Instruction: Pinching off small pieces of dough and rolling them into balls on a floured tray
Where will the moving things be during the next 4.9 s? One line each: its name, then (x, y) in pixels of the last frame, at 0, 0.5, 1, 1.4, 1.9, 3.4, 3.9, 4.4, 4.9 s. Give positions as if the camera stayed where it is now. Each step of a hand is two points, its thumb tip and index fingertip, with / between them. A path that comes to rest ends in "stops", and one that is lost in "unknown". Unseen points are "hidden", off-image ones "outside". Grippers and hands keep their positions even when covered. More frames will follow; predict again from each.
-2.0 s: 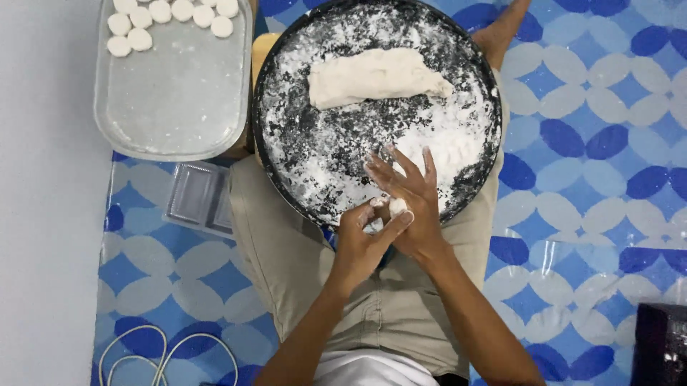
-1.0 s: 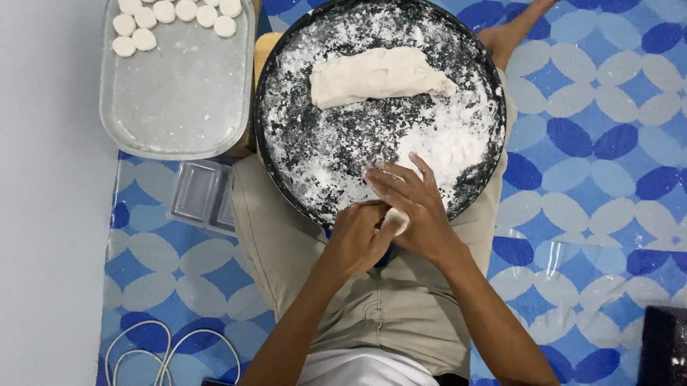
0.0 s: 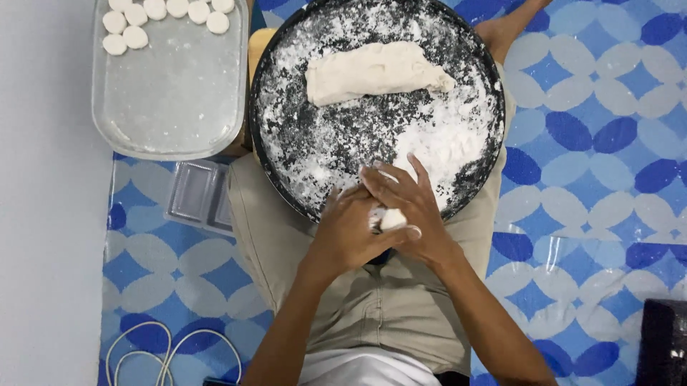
left hand: (416, 234)/(393, 209) (409, 223)/(394, 213) (409, 233)/(403, 209) (406, 221)/(402, 225) (409, 233)/(403, 228) (398, 233)/(403, 228) (411, 228)/(400, 239) (404, 235)/(400, 224) (395, 229)/(380, 237)
right hand: (391, 238)/(359, 178) (393, 241)/(390, 143) (376, 224)/(371, 173) (376, 207)/(380, 160) (393, 241)/(364, 189) (372, 227)/(364, 185) (369, 222)/(384, 149) (388, 241)/(366, 177) (364, 238)/(359, 186)

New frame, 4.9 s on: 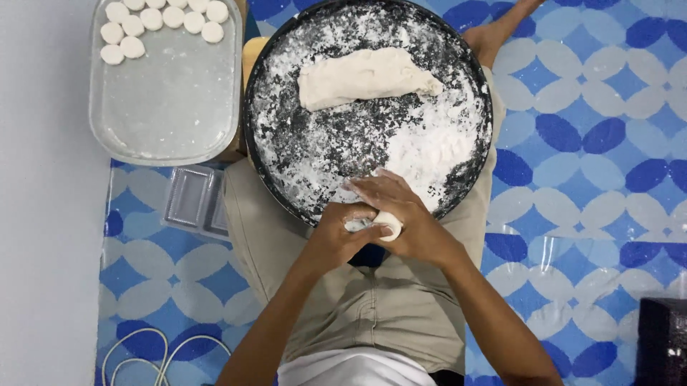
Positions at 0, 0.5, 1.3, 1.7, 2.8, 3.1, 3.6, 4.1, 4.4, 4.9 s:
small white dough piece: (388, 225) (390, 222) (394, 215) (399, 215) (403, 210) (399, 214) (399, 208) (396, 212) (400, 217) (395, 212)
left hand: (386, 228)/(372, 237) (404, 227)/(393, 229) (396, 219)/(391, 212) (399, 221)/(395, 213) (402, 207)/(397, 224) (397, 209)/(397, 224) (401, 211)/(397, 219) (399, 202)/(381, 237) (394, 204)/(372, 239) (401, 218)/(397, 217)
right hand: (356, 238)/(350, 187) (370, 230)/(378, 160) (362, 218)/(368, 175) (371, 206)/(383, 158) (380, 217)/(373, 174) (369, 217)/(366, 183) (368, 209)/(368, 171) (367, 215)/(370, 169) (366, 222)/(367, 178) (366, 216)/(361, 180)

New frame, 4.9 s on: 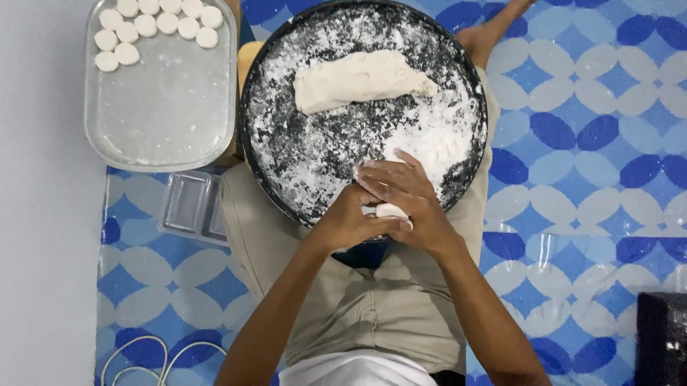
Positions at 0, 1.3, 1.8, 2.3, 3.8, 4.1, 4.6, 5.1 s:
left hand: (398, 219)/(394, 218) (399, 217)/(399, 210) (398, 222)/(402, 211) (385, 208)/(392, 222) (398, 208)/(398, 215) (392, 194)/(384, 223) (393, 195)/(387, 220) (383, 192)/(388, 214)
right hand: (363, 216)/(358, 181) (375, 222)/(369, 171) (373, 218)/(379, 163) (364, 225)/(376, 164) (370, 213)/(370, 167) (365, 214)/(366, 165) (368, 204)/(373, 164) (365, 213)/(382, 159)

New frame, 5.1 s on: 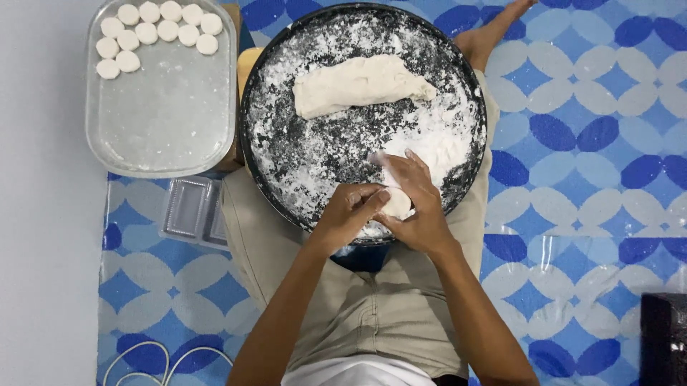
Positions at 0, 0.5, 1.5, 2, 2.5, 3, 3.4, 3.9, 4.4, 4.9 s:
small white dough piece: (395, 203) (385, 201) (374, 200) (372, 195) (374, 181) (386, 162) stops
left hand: (381, 189)/(386, 212) (395, 208)/(394, 201) (373, 211)/(371, 198) (368, 201)/(365, 183) (364, 180)/(363, 172) (359, 184)/(358, 167) (374, 172)/(372, 158) (377, 175)/(379, 159) stops
right hand: (363, 211)/(379, 157) (372, 216)/(374, 171) (385, 208)/(384, 193) (380, 202)/(381, 193) (378, 190)/(385, 169) (392, 181)/(395, 157) (396, 175)/(399, 166) (393, 179)/(391, 160) stops

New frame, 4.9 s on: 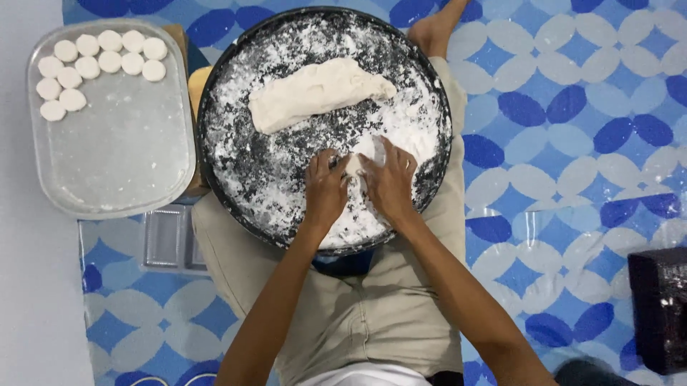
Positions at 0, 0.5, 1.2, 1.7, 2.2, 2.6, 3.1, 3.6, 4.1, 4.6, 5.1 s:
small white dough piece: (353, 165) (390, 151) (382, 157) (398, 142) (386, 149) (408, 133) (404, 137) (399, 142) (401, 157) (386, 159) (378, 154)
left hand: (347, 177)/(349, 159) (331, 182)/(338, 162) (305, 197)/(311, 187) (303, 196)/(309, 188) (303, 195)/(308, 187) (304, 196)/(308, 187) (302, 195)/(309, 186) (301, 194)/(307, 185) stops
right hand: (364, 175)/(358, 157) (391, 156)/(388, 147) (383, 168)/(382, 149) (401, 147)/(399, 130) (391, 159)/(395, 134) (408, 136)/(407, 125) (402, 145)/(405, 129) (400, 149)/(399, 135) (399, 163)/(402, 141) (389, 165)/(385, 152) (384, 161)/(380, 151)

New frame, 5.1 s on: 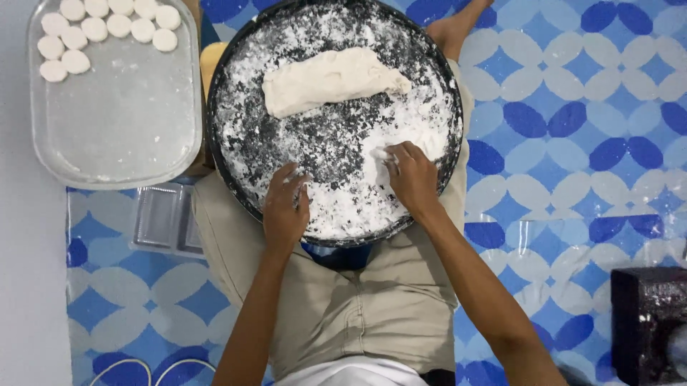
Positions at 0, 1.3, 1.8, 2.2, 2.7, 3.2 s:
small white dough piece: (385, 155) (340, 171) (345, 173) (332, 172) (334, 170) (323, 167)
left hand: (303, 186)/(309, 177) (332, 174)/(330, 172) (328, 181)/(327, 173) (323, 178)/(319, 172) (333, 182)/(325, 174) (315, 169)/(316, 168)
right hand: (390, 162)/(387, 152) (345, 181)/(344, 176) (350, 181)/(350, 171) (343, 181)/(339, 162) (346, 173)/(342, 174) (333, 177)/(327, 160)

